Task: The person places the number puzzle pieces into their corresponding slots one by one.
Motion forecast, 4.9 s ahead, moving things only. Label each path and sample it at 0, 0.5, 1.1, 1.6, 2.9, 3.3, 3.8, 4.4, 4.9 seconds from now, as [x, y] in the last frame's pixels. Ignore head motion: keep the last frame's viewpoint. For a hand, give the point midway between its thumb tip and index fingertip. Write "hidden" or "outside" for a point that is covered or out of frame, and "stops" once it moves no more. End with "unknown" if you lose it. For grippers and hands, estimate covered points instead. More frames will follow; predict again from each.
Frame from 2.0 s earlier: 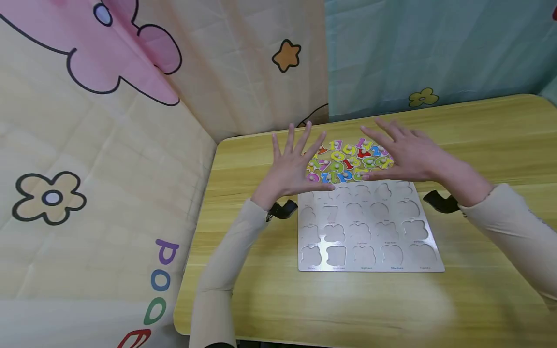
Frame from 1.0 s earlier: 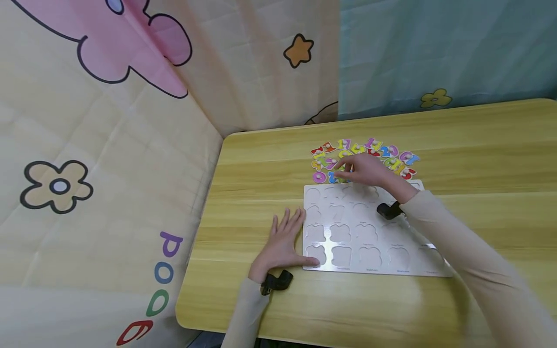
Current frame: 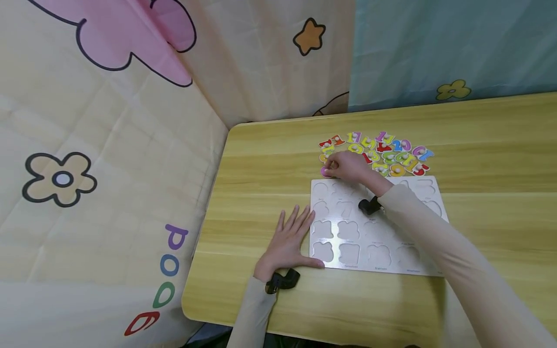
pink number 0 piece: [326, 171] [322, 183] [319, 189] stops
right hand: [324, 172] [320, 182] [317, 189] [318, 190] [330, 144] [334, 142] [338, 146] [339, 146] [335, 143]

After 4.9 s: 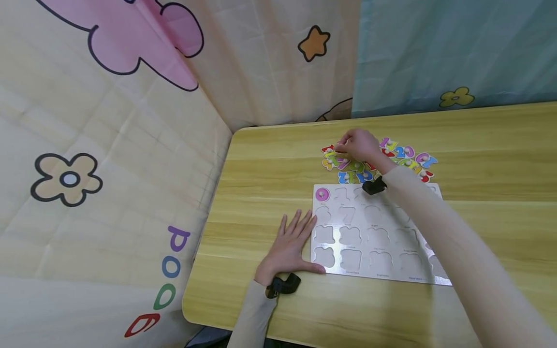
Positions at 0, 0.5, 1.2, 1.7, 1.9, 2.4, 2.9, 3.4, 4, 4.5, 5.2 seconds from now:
orange number 1 piece: [341, 145] [343, 187] [341, 194] stops
right hand: [339, 147] [340, 186] [338, 195] [338, 195] [338, 196] [338, 196] [339, 196] [342, 194] [373, 169] [367, 177] [366, 182]

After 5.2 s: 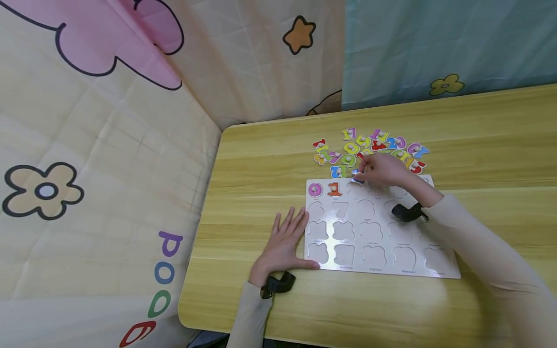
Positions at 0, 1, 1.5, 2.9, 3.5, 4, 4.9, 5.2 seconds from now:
blue number 2 piece: [357, 176] [353, 187] stops
right hand: [358, 177] [354, 190] [353, 189] [382, 153] [355, 148] [376, 139] [409, 138] [414, 141]

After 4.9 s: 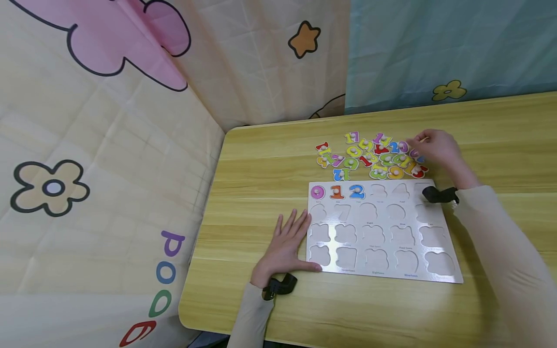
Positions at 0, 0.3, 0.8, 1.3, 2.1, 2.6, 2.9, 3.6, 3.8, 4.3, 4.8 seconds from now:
right hand: [412, 143] [416, 145] [399, 153] [383, 155] [372, 155] [384, 152] [397, 149] [420, 151] [426, 152] [432, 156] [421, 159]

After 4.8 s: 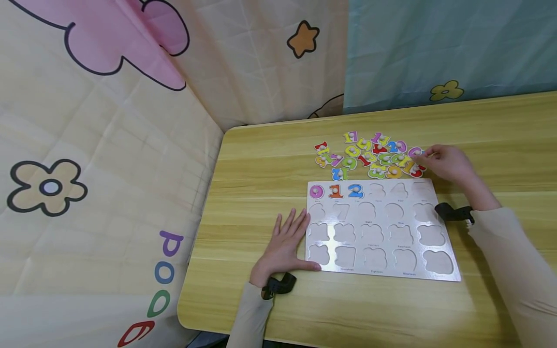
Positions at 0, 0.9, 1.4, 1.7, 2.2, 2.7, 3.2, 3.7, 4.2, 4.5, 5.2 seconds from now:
green number 3 piece: [384, 159] [382, 160] [381, 161] [380, 180] [376, 190] stops
red number 4 piece: [379, 149] [379, 149] [379, 149] [379, 149] [379, 149] [379, 149] [379, 149] [377, 149] [384, 154] [393, 171] [399, 189]
right hand: [419, 159] [387, 164] [387, 161] [381, 180] [377, 192] [377, 192] [380, 150] [380, 150] [386, 153] [394, 169] [401, 191]

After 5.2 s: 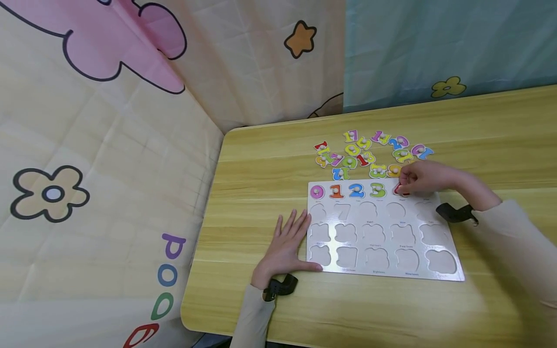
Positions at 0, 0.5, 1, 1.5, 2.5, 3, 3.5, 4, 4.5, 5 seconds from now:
yellow number 5 piece: [364, 143] [364, 143] [364, 143] [363, 143] [393, 154] [428, 187] [421, 188] [421, 188] [424, 188] [426, 187]
right hand: [402, 191] [400, 191] [394, 181] [365, 142] [394, 152] [432, 187] [425, 189] [423, 189] [370, 164] [350, 163]

